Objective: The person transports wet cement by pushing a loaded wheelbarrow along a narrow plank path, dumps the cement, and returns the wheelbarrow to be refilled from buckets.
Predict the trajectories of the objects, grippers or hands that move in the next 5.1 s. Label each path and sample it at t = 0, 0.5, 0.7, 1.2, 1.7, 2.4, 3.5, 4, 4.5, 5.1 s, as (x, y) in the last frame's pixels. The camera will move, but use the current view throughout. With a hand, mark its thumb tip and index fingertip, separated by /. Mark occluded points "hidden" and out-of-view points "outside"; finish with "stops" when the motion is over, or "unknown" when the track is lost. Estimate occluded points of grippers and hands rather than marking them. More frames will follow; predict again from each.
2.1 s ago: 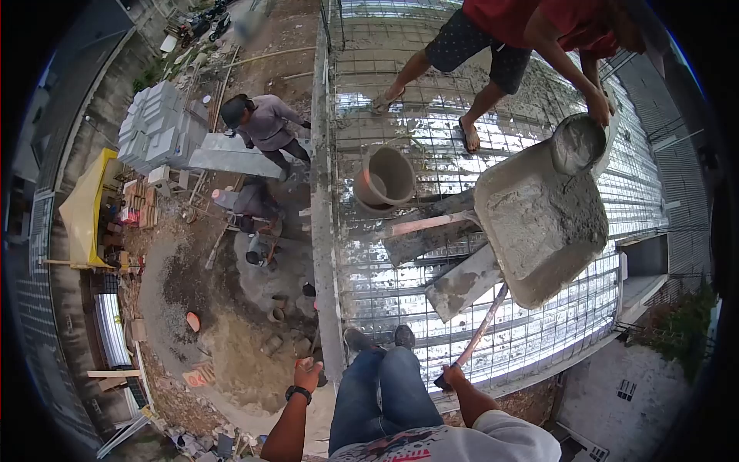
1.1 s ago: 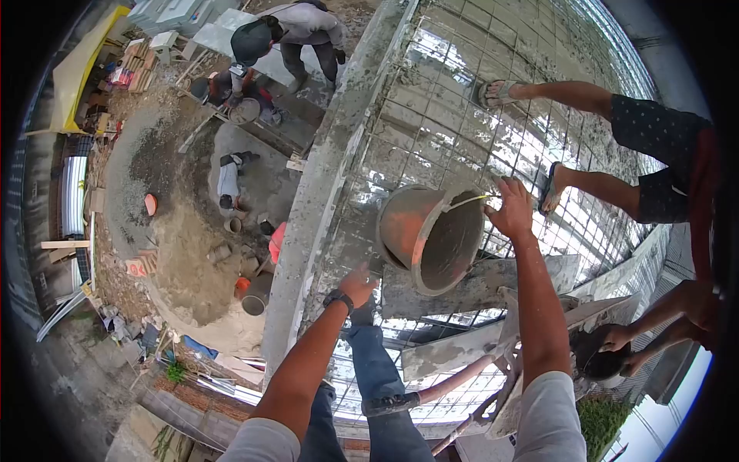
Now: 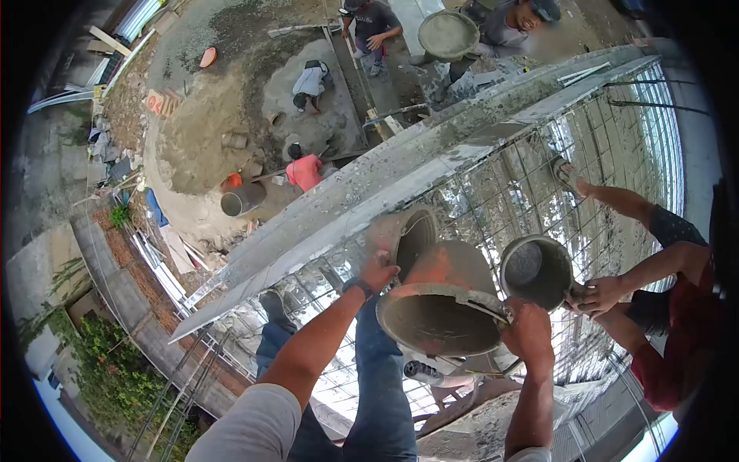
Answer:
cement-stained orange bucket: (442, 305) (382, 233) (287, 243) (195, 308) (114, 286) hidden hidden hidden hidden hidden
cement-coated grey bucket: (403, 239) (267, 280) (195, 294) (174, 314) (122, 267) hidden hidden hidden hidden hidden
left hand: (397, 267)/(390, 258) (258, 310)/(249, 308) (180, 339)/(178, 337) (159, 354)/(160, 346) (178, 380)/(183, 378) (195, 373)/(199, 368) (327, 340)/(324, 328) (335, 334)/(327, 326) (288, 369)/(284, 359) (171, 374)/(163, 370)
right hand: (506, 322)/(508, 308) (428, 266)/(458, 262) (318, 274)/(348, 266) (206, 336)/(212, 330) (116, 308)/(121, 304) (188, 300)/(196, 302) (379, 375)/(374, 371) (391, 380)/(388, 374) (389, 409)/(384, 410) outside

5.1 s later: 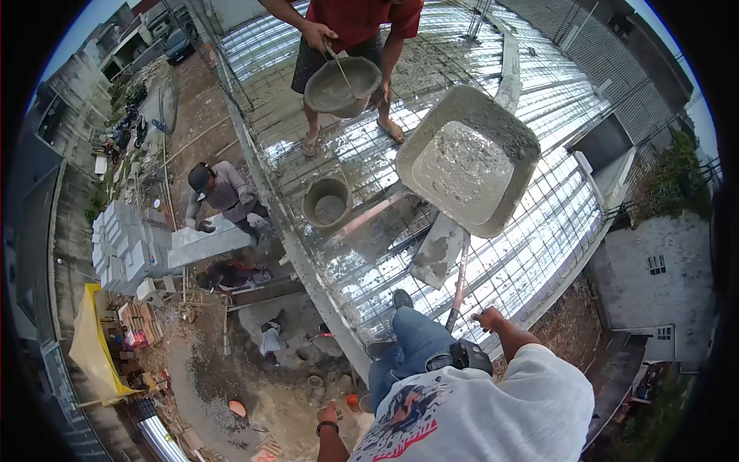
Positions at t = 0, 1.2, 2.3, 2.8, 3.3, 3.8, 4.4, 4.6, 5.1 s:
left hand: (334, 397)/(337, 407) (370, 317)/(356, 316) (337, 316)/(329, 317) (335, 314)/(326, 310) (336, 317)/(327, 310) (334, 314)/(323, 314) (333, 354)/(327, 358) (330, 340)/(324, 344) (331, 324)/(323, 327)
right hand: (471, 316)/(481, 325) (474, 289)/(475, 298) (474, 309)/(474, 317) (465, 305)/(466, 313) (460, 311)/(461, 318) (456, 295)/(460, 301) (427, 257)/(431, 261) (433, 268)/(438, 272) (452, 290)/(454, 294)

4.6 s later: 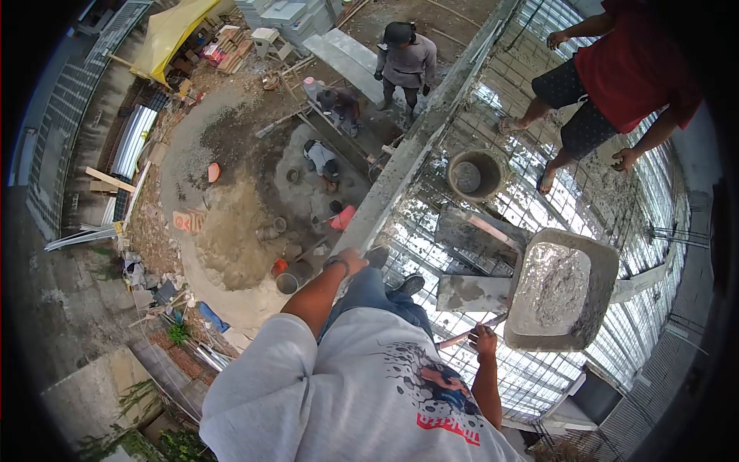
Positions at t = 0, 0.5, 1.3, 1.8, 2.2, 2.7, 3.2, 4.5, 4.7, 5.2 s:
left hand: (367, 261)/(357, 255) (384, 256)/(374, 246) (388, 249)/(385, 242) (396, 249)/(388, 241) (392, 247)/(385, 240) (386, 246)/(381, 238) (395, 251)/(390, 240) (390, 254)/(391, 245) (390, 253)/(392, 243) (390, 258)/(384, 247)
right hand: (479, 323)/(475, 326) (465, 346)/(460, 347) (456, 341)/(450, 345) (451, 344)/(442, 349) (455, 342)/(445, 346) (449, 342)/(441, 348) (448, 346)/(439, 351) (440, 350)/(428, 357) (443, 351)/(432, 359) (429, 348)/(420, 354)

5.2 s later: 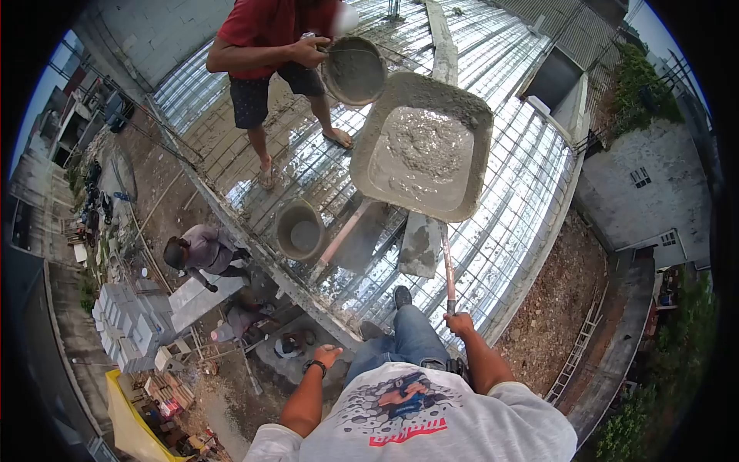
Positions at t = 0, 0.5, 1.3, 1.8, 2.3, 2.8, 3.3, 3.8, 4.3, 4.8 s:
left hand: (341, 349)/(334, 349) (349, 317)/(339, 317) (368, 293)/(356, 293) (340, 306)/(332, 307) (333, 306)/(327, 306) (332, 309)/(327, 310) (330, 306)/(326, 307) (331, 303)/(322, 304) stops
right hand: (445, 316)/(451, 325) (459, 294)/(462, 302) (472, 293)/(473, 302) (454, 293)/(455, 296) (449, 281)/(451, 291) (444, 280)/(447, 290) (441, 284)/(444, 291) (439, 288)/(443, 296) (435, 291)/(441, 298) (435, 292)/(439, 301)

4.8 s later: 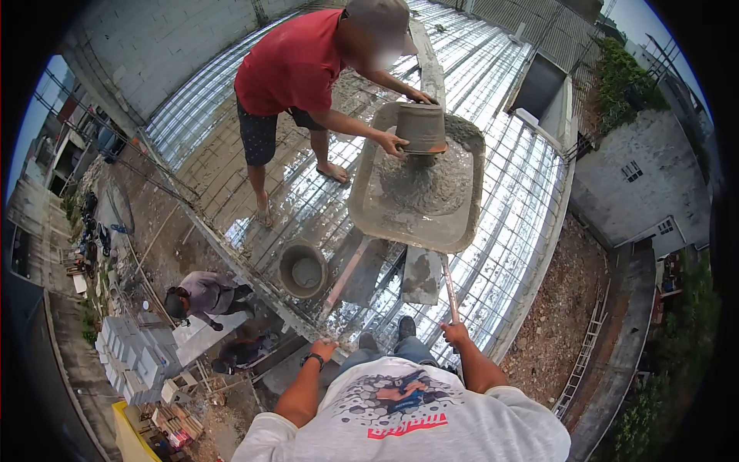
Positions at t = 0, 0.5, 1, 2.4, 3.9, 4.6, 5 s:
wheelbarrow with pink handles: (416, 185) (416, 185) (416, 185) (416, 185) (411, 186) (427, 156) (428, 122)
left hand: (338, 343)/(331, 343) (338, 344)/(330, 343) (337, 345)/(330, 344) (324, 331)/(305, 327) (334, 308)/(325, 308) (330, 280)/(321, 282) (335, 204)/(324, 206)
right hand: (440, 325)/(444, 333) (439, 329)/(444, 337) (440, 330)/(444, 336) (444, 339)/(456, 339) (446, 331)/(447, 340) (454, 308)/(456, 324) (447, 250)/(451, 270)

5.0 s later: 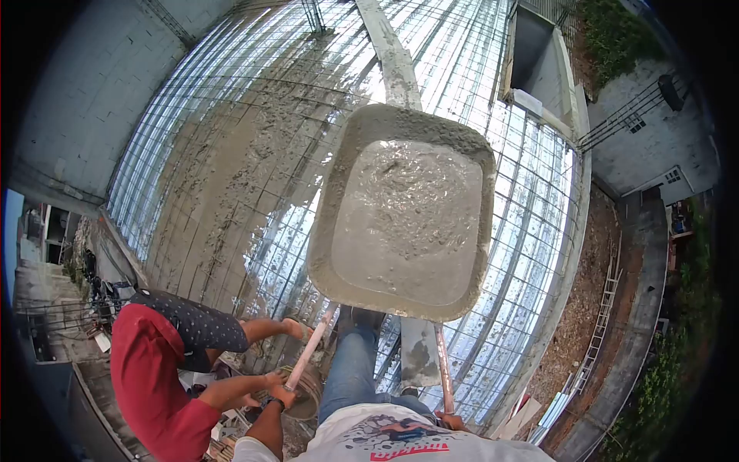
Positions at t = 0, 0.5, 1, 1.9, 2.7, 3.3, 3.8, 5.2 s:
wheelbarrow with pink handles: (401, 214) (408, 101) (412, 32) outside outside outside outside outside
left hand: (300, 391)/(289, 386) (315, 298)/(306, 307) (361, 178)/(350, 189) (362, 1)/(362, 12) outside outside outside outside
right hand: (437, 410)/(442, 421) (472, 301)/(480, 321) (504, 135)/(517, 146) (447, 5)/(457, 7) outside outside outside outside

